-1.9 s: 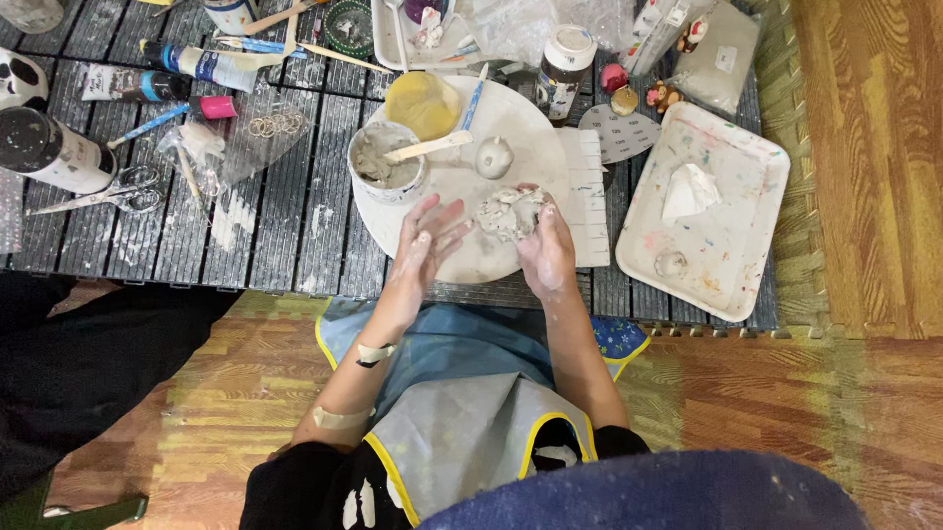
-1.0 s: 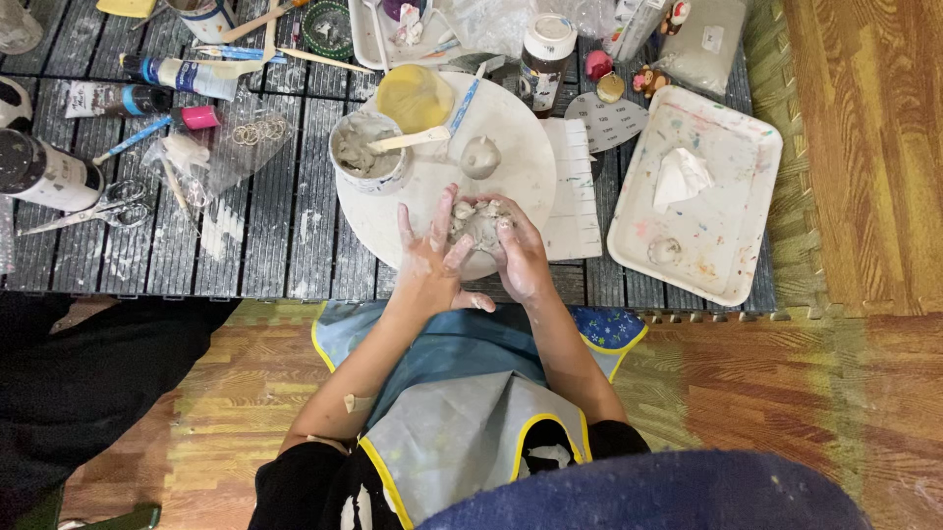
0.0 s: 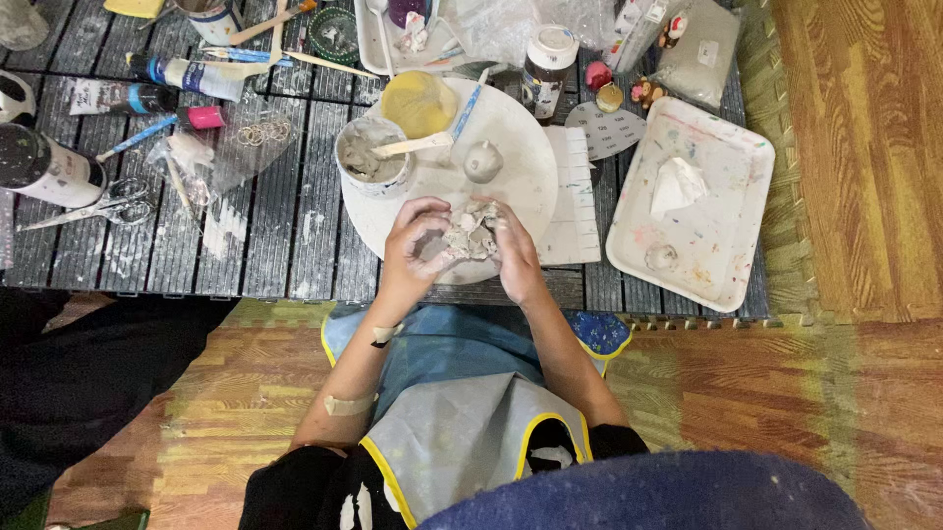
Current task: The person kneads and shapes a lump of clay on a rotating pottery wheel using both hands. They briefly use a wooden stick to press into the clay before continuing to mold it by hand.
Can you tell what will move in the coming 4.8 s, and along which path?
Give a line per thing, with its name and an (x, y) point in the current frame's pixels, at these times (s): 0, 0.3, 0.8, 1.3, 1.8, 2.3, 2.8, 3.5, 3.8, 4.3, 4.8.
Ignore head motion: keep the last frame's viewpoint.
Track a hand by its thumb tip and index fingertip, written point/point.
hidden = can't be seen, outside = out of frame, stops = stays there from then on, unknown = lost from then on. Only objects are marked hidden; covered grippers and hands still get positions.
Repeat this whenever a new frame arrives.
large rough lump of grey clay: (474, 231) (479, 233) (481, 237) (477, 248) (446, 222) (449, 209) (454, 211) (463, 220) (465, 225) (469, 231) (471, 218)
left hand: (464, 253)/(448, 231) (476, 268)/(456, 246) (477, 274)/(457, 249) (475, 277)/(466, 226) (455, 238)/(443, 206) (441, 227)/(432, 194) (449, 225)/(439, 195) (459, 244)/(444, 218) (468, 246)/(446, 229) (468, 258)/(451, 223) (457, 242)/(450, 216)
right hand: (500, 222)/(482, 199) (462, 257)/(475, 199) (474, 253)/(480, 209) (483, 259)/(477, 226) (465, 224)/(446, 203) (457, 222)/(448, 193) (472, 214)/(455, 192) (450, 243)/(459, 195) (459, 245)/(462, 207) (474, 241)/(475, 185) (464, 232)/(465, 202)

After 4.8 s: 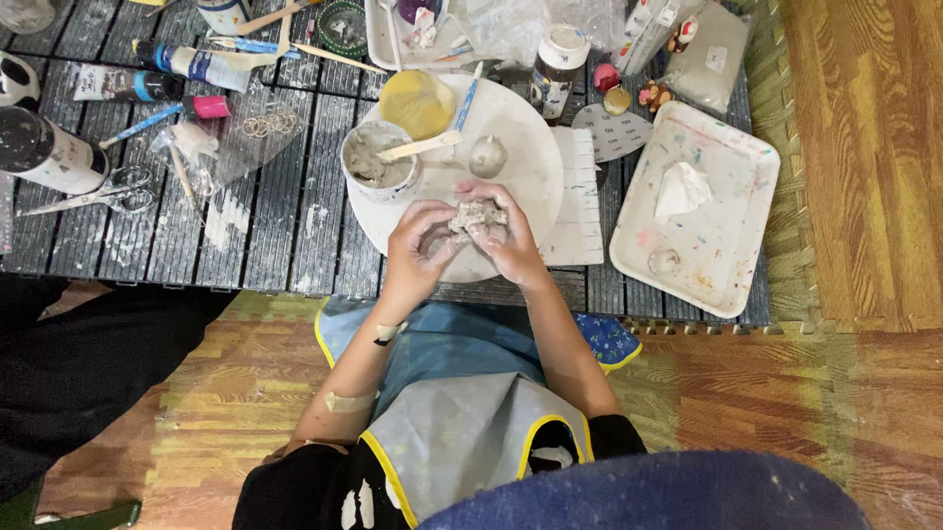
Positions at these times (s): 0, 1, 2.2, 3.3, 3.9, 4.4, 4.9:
large rough lump of grey clay: (477, 218) (474, 224) (493, 222) (496, 215) (478, 223) (465, 225) (459, 232)
left hand: (462, 242)/(456, 215) (463, 241)/(456, 218) (428, 223)/(445, 216) (446, 233)/(454, 221) (473, 248)/(459, 209) (454, 241)/(452, 197) (455, 249)/(440, 203)
right hand: (469, 231)/(472, 201) (474, 233)/(474, 207) (466, 240)/(483, 208) (504, 208)/(497, 198) (495, 212)/(467, 187) (467, 249)/(478, 179) (460, 264)/(459, 202)

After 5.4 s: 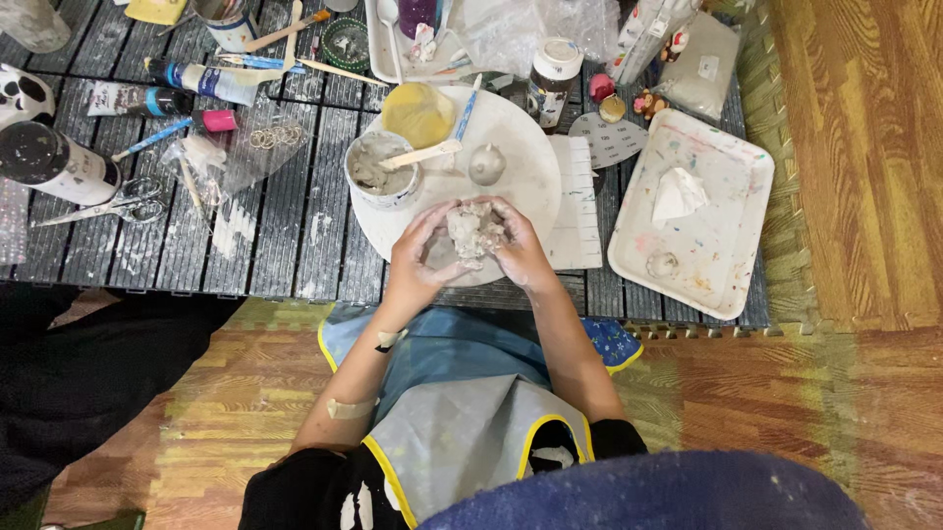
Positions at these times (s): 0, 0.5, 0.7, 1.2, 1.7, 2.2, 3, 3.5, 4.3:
large rough lump of grey clay: (473, 230) (463, 219) (456, 215) (462, 218) (462, 216) (465, 225) (466, 216) (471, 215) (470, 226)
left hand: (476, 266)/(454, 203) (459, 246)/(446, 199) (444, 243)/(438, 194) (451, 243)/(444, 202) (450, 236)/(442, 196) (452, 235)/(444, 211) (454, 239)/(446, 207) (474, 251)/(450, 195) (461, 243)/(452, 220)
right hand: (475, 236)/(471, 205) (520, 213)/(469, 187) (483, 217)/(467, 183) (478, 218)/(470, 195) (465, 238)/(468, 190) (471, 231)/(468, 205) (476, 230)/(478, 185) (475, 230)/(481, 185) (479, 226)/(478, 208)

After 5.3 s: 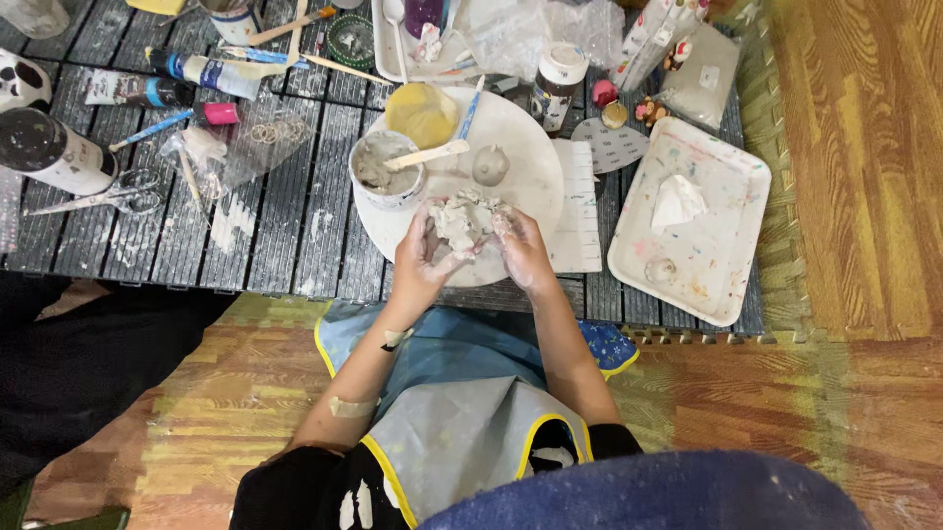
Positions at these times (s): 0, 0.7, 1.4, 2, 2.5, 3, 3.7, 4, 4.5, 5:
large rough lump of grey clay: (466, 221) (461, 226) (464, 232) (476, 219) (473, 216) (468, 217) (477, 213) (476, 216) (482, 227) (495, 220)
left hand: (472, 252)/(444, 201) (460, 242)/(443, 212) (461, 250)/(444, 225) (452, 243)/(430, 199) (448, 232)/(420, 200) (443, 226)/(440, 201) (444, 231)/(444, 193) (472, 254)/(448, 191) (478, 270)/(469, 200) (476, 261)/(471, 208)
right hand: (494, 220)/(484, 209) (481, 232)/(473, 214) (488, 226)/(478, 213) (504, 211)/(488, 199) (498, 211)/(486, 197) (493, 215)/(480, 203) (500, 219)/(498, 186) (472, 235)/(491, 181) (471, 245)/(488, 196) (491, 231)/(499, 198)

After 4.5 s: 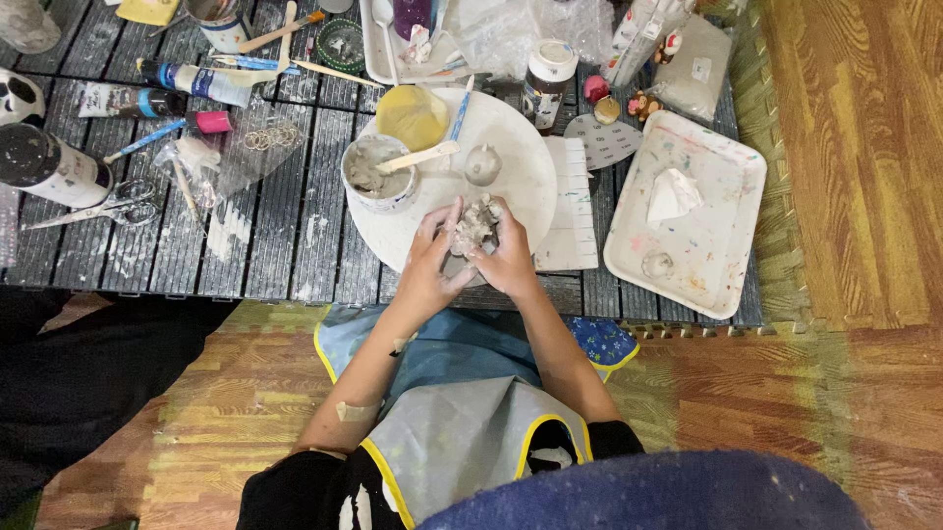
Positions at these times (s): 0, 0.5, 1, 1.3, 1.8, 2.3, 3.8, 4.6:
large rough lump of grey clay: (474, 227) (488, 219) (484, 220) (489, 213) (505, 208) (494, 211) (464, 229) (479, 217)
left hand: (471, 271)/(459, 201) (469, 261)/(461, 209) (458, 252)/(450, 211) (463, 260)/(447, 214) (458, 255)/(434, 204) (458, 257)/(436, 203) (444, 237)/(447, 217) (455, 252)/(452, 229)
right hand: (464, 245)/(480, 196) (485, 231)/(492, 197) (485, 227)/(486, 199) (492, 223)/(494, 189) (488, 228)/(501, 193) (486, 227)/(489, 203) (475, 245)/(467, 223) (470, 247)/(471, 214)

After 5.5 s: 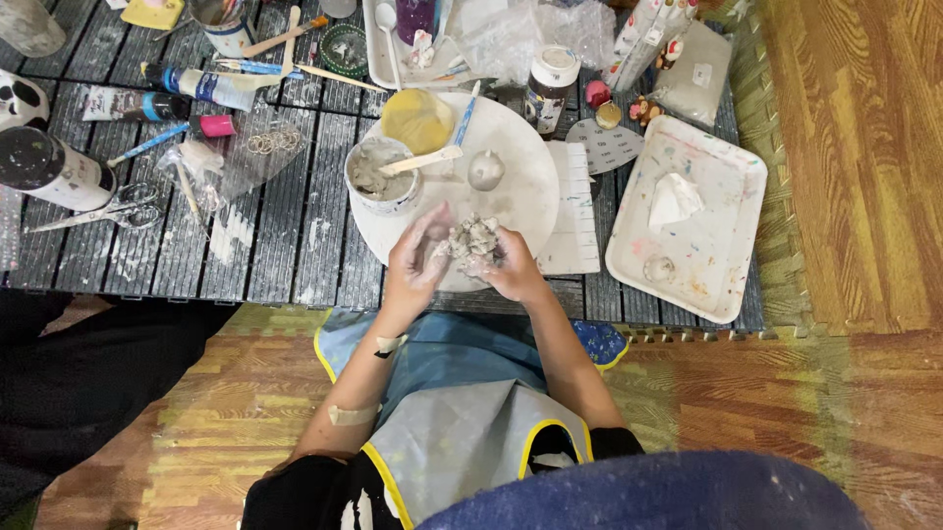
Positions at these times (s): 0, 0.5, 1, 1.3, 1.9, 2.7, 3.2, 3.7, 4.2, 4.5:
large rough lump of grey clay: (471, 244) (473, 244) (475, 226) (476, 210) (456, 216) (425, 242) (529, 225) (515, 253) (473, 235) (461, 235)
left hand: (448, 253)/(443, 210) (456, 256)/(453, 233) (429, 234)/(434, 211) (445, 245)/(436, 210) (449, 247)/(435, 194) (451, 240)/(452, 241) (517, 296)/(513, 248) (433, 243)/(433, 217) (462, 255)/(451, 214) (449, 243)/(447, 215)
right hand: (468, 265)/(464, 234) (467, 270)/(462, 231) (468, 254)/(471, 221) (504, 233)/(485, 200) (475, 251)/(475, 215) (491, 242)/(489, 233) (571, 217)/(525, 197) (546, 217)/(526, 251) (502, 230)/(482, 219) (473, 242)/(475, 213)

